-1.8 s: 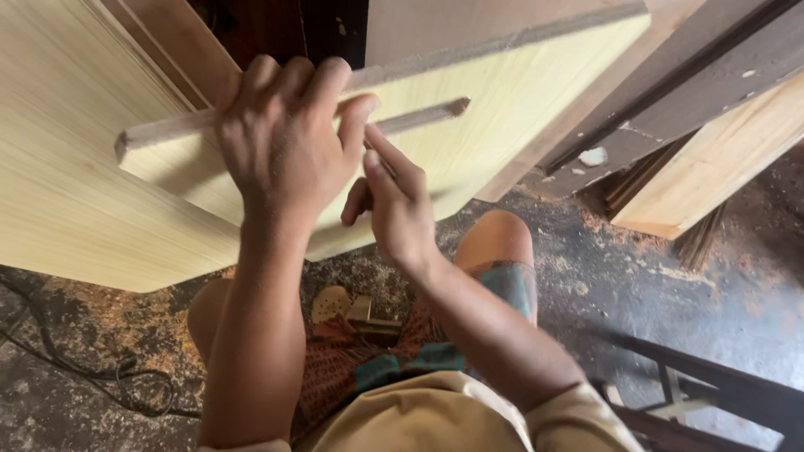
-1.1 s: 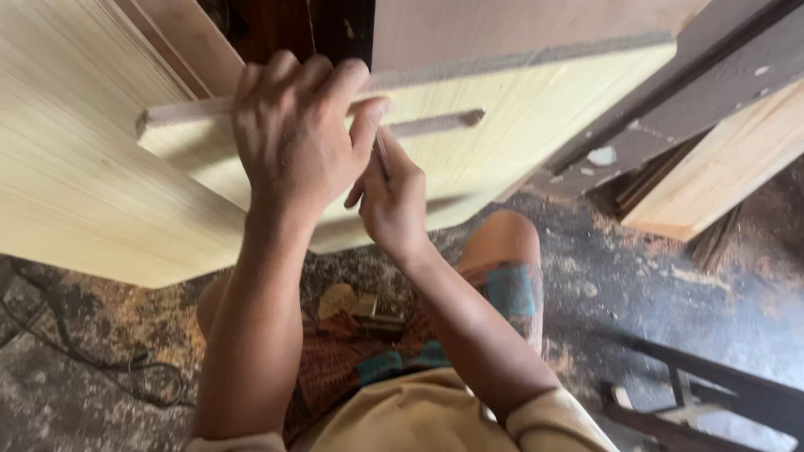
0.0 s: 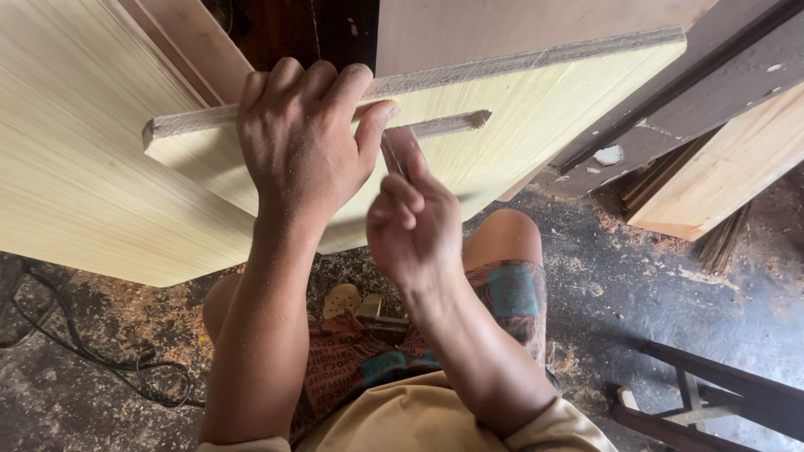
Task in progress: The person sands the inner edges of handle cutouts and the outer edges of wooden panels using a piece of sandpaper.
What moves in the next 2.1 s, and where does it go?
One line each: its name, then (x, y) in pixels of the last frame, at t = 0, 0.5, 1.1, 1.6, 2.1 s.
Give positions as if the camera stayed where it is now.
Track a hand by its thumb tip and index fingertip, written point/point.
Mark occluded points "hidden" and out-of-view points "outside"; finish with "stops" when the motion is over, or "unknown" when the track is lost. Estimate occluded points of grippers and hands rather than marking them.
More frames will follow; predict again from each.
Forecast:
folded reddish-brown sandpaper: (397, 153) (392, 157) (397, 145) (441, 138) (426, 145)
pale yellow wooden panel with handle cutout: (433, 161) (428, 160) (432, 151) (397, 158) (391, 168)
left hand: (384, 99)/(351, 94) (375, 93)/(346, 90) (378, 91)/(352, 80) (371, 88)/(346, 77) (376, 99)/(349, 92)
right hand: (420, 155)/(397, 126) (410, 170)/(393, 140) (407, 162)/(392, 141) (468, 142)/(443, 117) (468, 133)/(443, 104)

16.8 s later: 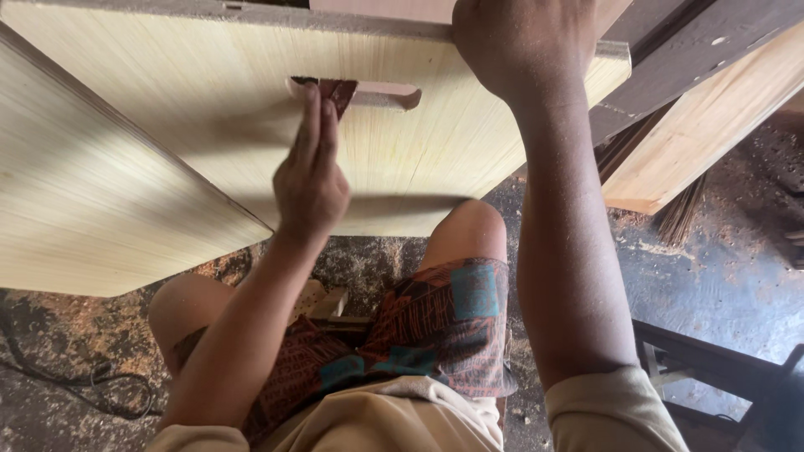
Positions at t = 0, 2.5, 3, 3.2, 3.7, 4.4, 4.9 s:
folded reddish-brown sandpaper: (335, 99) (408, 96) (413, 100) (414, 104) (306, 92) (410, 106) (384, 102)
pale yellow wooden panel with handle cutout: (358, 138) hidden hidden (342, 132) (371, 139) (344, 134) (337, 133)
left hand: (321, 137)/(327, 104) (429, 148)/(411, 107) (405, 121)/(398, 74) (412, 118)/(394, 74) (286, 81)/(323, 86) (358, 80)/(387, 75) (359, 86)/(390, 98)

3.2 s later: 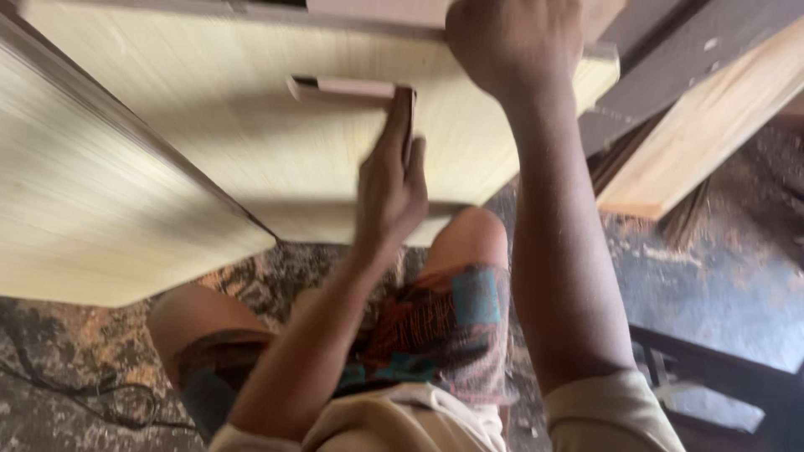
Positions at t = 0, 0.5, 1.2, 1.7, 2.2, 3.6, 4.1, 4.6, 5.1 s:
folded reddish-brown sandpaper: (410, 113) (305, 102) (405, 116) (381, 112) (411, 119) (414, 99) (397, 100) (393, 106) (179, 207)
pale yellow wooden panel with handle cutout: (339, 141) (365, 148) (336, 142) (330, 140) (335, 152) (310, 149) (303, 144) (317, 148) (285, 164)
left hand: (407, 127)/(390, 85) (285, 91)/(321, 97) (356, 90)/(383, 86) (356, 96)/(386, 108) (423, 138)/(400, 95) (407, 95)/(408, 77) (381, 126)/(387, 83) (369, 140)/(372, 88) (174, 228)/(176, 191)
right hand: (495, 4)/(489, 8) (512, 10)/(496, 24) (512, 11)/(504, 22) (504, 17)/(498, 33) (503, 11)/(497, 30) (487, 3)/(487, 34) (490, 9)/(484, 34) (485, 3)/(480, 34) (406, 31)/(464, 52)

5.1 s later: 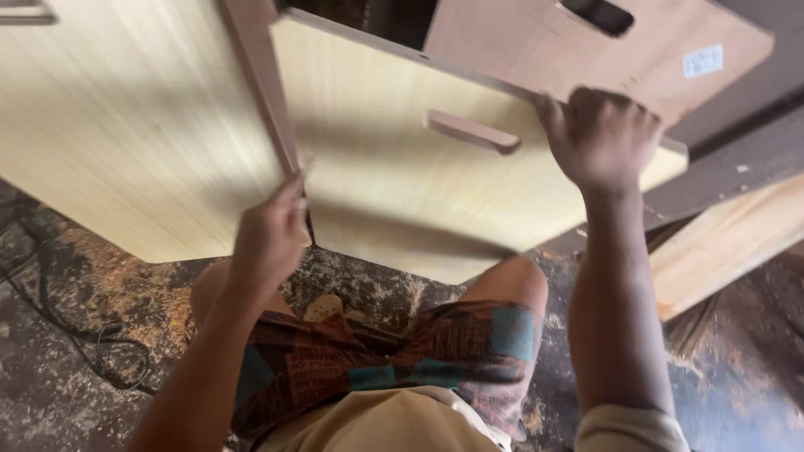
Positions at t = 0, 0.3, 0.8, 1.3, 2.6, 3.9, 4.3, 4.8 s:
folded reddish-brown sandpaper: (303, 183) (113, 122) (42, 143) hidden (366, 242) (514, 161) (506, 162) (527, 212)
pale yellow wooden panel with handle cutout: (421, 176) (337, 198) (100, 230) (34, 201) (256, 116) stops
pinkish plywood panel with handle cutout and sticker: (553, 60) (553, 60) (553, 60) (553, 60) (553, 60) (500, 218) (500, 222) (491, 211)
left hand: (295, 200)/(303, 170) (124, 151)/(118, 116) (38, 125)/(57, 111) outside (359, 249)/(366, 233) (490, 188)/(506, 148) (487, 185)/(500, 133) (470, 183)/(477, 132)
right hand: (544, 100)/(582, 129) (458, 144)/(521, 154) (380, 112)/(451, 110) (137, 117)/(219, 118) (633, 30)/outside (509, 179)/(553, 150) (549, 154)/(567, 149) (541, 245)/(549, 252)

